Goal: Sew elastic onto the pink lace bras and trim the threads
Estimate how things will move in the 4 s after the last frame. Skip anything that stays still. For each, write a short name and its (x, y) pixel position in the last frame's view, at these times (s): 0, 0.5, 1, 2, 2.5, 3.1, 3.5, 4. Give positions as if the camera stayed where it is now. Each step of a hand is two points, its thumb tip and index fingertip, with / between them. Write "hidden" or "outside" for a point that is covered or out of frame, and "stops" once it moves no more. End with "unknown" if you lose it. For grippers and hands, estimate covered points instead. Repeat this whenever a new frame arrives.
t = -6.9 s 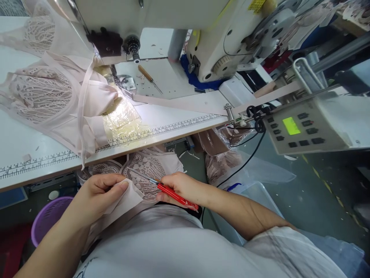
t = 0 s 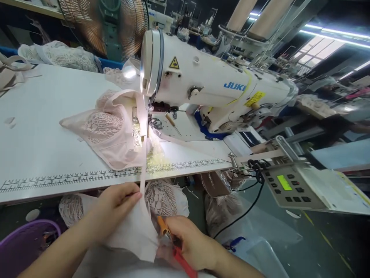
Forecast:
red and orange scissors: (172, 244) (175, 236) (165, 201) (170, 214) (166, 212) (179, 200) (160, 205) (181, 213)
pink lace bra: (130, 230) (129, 238) (117, 245) (147, 223) (145, 225) (152, 222) (148, 216) (152, 222)
left hand: (141, 194)/(138, 205) (136, 214)/(128, 229) (133, 214)/(125, 230) (144, 202)/(144, 200) (142, 203)/(142, 199) (145, 222)/(148, 220) (173, 241)/(175, 249) (148, 209)/(144, 223)
right hand: (154, 259)/(169, 245) (154, 252)/(161, 246) (161, 226)/(173, 203) (159, 216)/(167, 214) (160, 217)/(172, 213) (165, 216)/(174, 208) (169, 216)/(166, 207) (169, 231)/(174, 212)

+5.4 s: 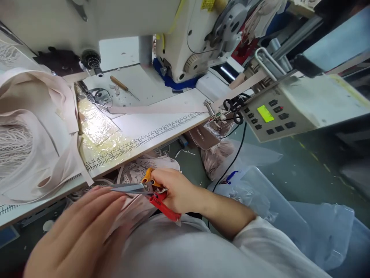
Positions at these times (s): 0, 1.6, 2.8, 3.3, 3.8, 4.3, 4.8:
red and orange scissors: (151, 192) (165, 197) (122, 176) (223, 138) (237, 136) (61, 133) (92, 181)
pink lace bra: (133, 208) (129, 204) hidden (117, 232) (124, 206) (128, 200) (128, 200)
pink lace bra: (32, 135) (32, 135) (32, 135) (32, 135) (32, 135) (39, 157) outside
left hand: (121, 216)/(123, 201) (134, 192)/(128, 207) unknown
right hand: (147, 202)/(161, 189) (170, 201)/(173, 201) (132, 203)/(136, 189) unknown

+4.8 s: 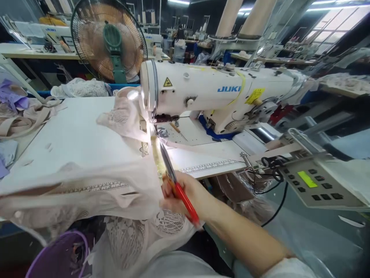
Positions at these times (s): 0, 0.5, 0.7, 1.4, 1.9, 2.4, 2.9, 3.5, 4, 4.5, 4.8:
red and orange scissors: (176, 185) (204, 268) (213, 268) (196, 212) (183, 201) (179, 200) (186, 205) (203, 223) (204, 209) (200, 222) (199, 222)
pink lace bra: (98, 193) (135, 272) (146, 262) (139, 248) (137, 252) (134, 253) (152, 237) (157, 239) (159, 233) (170, 222) (164, 228)
right hand: (155, 216)/(169, 197) outside/(198, 268) outside/(209, 273) (197, 245)/(200, 220) (182, 226)/(195, 205) (178, 226)/(193, 201) (170, 228)/(179, 209) (188, 223)/(193, 220) (186, 216)/(195, 213) (182, 221)/(193, 215) (183, 224)/(193, 218)

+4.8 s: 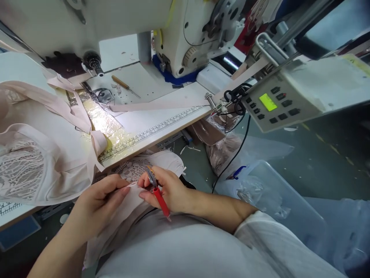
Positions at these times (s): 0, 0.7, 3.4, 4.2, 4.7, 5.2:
red and orange scissors: (156, 189) (162, 190) (75, 130) (146, 249) (137, 211) (131, 184)
pink lace bra: (127, 205) (129, 199) (92, 219) stops
pink lace bra: (40, 143) (40, 143) (57, 162) (98, 263) (118, 241) (97, 243)
left hand: (129, 187)/(131, 197) (127, 188)/(126, 190) outside unknown
right hand: (136, 200)/(151, 187) (166, 196)/(168, 195) (82, 142)/(88, 134) outside/(143, 254) unknown

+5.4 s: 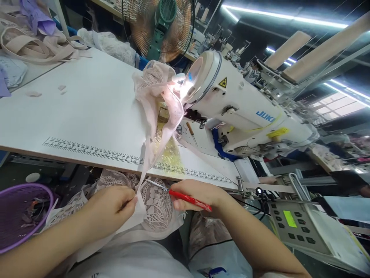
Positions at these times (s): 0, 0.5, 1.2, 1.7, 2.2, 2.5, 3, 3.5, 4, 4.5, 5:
red and orange scissors: (176, 194) (170, 186) (174, 215) (188, 199) (177, 202) (190, 212) (209, 221) (192, 218) (192, 220) (204, 209) (187, 226)
pink lace bra: (110, 228) (109, 227) (140, 219) (157, 221) (162, 220) (162, 215) (172, 218) (172, 219) (170, 216) (174, 216) (167, 211)
left hand: (136, 199)/(122, 211) (136, 201)/(127, 217) (150, 196)/(141, 193) (157, 200)/(150, 208) (169, 203)/(166, 203) (162, 189)/(155, 185) (164, 194)/(156, 195) (182, 209)/(180, 213) (179, 195)/(169, 198) (186, 198)/(175, 200) (176, 195)/(167, 198)
right hand: (168, 211)/(182, 203) (160, 210)/(175, 194) (166, 216)/(169, 210) (173, 208)/(178, 207) (174, 215)/(180, 207) (181, 225)/(181, 207) (193, 217)/(197, 218) (184, 217)/(194, 218) (180, 219)/(187, 216) (193, 227)/(195, 217) (182, 239)/(193, 235)

